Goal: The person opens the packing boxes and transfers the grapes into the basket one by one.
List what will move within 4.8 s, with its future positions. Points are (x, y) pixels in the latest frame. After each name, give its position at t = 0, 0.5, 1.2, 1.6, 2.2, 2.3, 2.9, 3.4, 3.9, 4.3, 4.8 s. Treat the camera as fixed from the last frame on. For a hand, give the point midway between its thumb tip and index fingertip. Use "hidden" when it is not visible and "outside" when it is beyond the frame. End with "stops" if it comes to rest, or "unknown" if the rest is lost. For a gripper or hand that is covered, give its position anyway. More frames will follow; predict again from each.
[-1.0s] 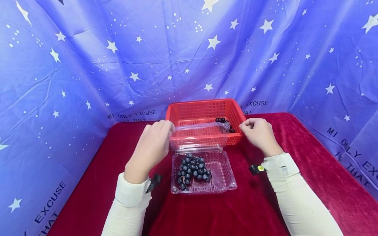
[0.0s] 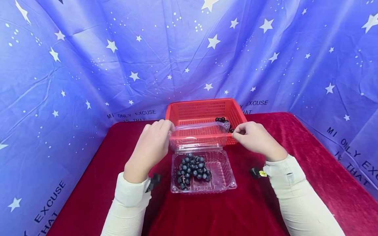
right hand: (242, 137) (234, 145) (225, 155) (221, 159) (217, 162) (217, 163) (216, 167) (213, 170) stops

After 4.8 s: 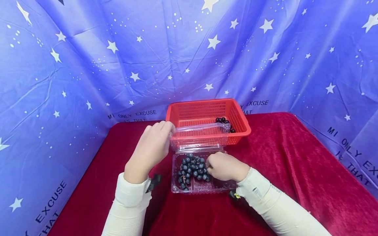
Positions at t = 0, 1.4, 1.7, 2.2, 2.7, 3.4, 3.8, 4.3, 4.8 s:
right hand: (215, 172) (215, 181) (214, 179) (215, 175) (215, 172) (217, 167) (217, 166) (218, 164) (219, 162)

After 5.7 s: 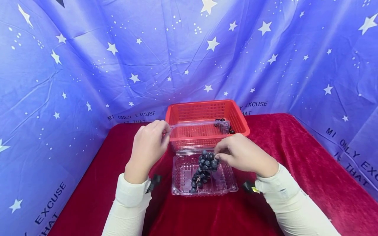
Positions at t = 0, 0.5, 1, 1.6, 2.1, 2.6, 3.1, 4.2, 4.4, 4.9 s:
large bunch of dark grapes: (205, 168) (210, 167) (214, 164) (221, 158) (223, 154) (226, 148) (232, 139) (245, 127) (246, 126) (247, 122)
right hand: (221, 157) (224, 154) (228, 150) (235, 145) (239, 140) (242, 135) (250, 127) (264, 113) (266, 112) (270, 109)

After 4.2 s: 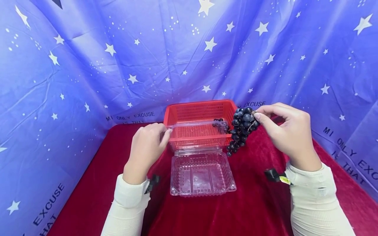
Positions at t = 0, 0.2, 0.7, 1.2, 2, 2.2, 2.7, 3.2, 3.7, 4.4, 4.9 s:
large bunch of dark grapes: (243, 127) (244, 126) (244, 122) (245, 118) (241, 115) (240, 113) (235, 114) (231, 118) (229, 120) (225, 124) (224, 126)
right hand: (262, 113) (264, 112) (267, 109) (266, 106) (263, 104) (261, 104) (253, 108) (247, 112) (242, 116) (238, 121) (237, 126)

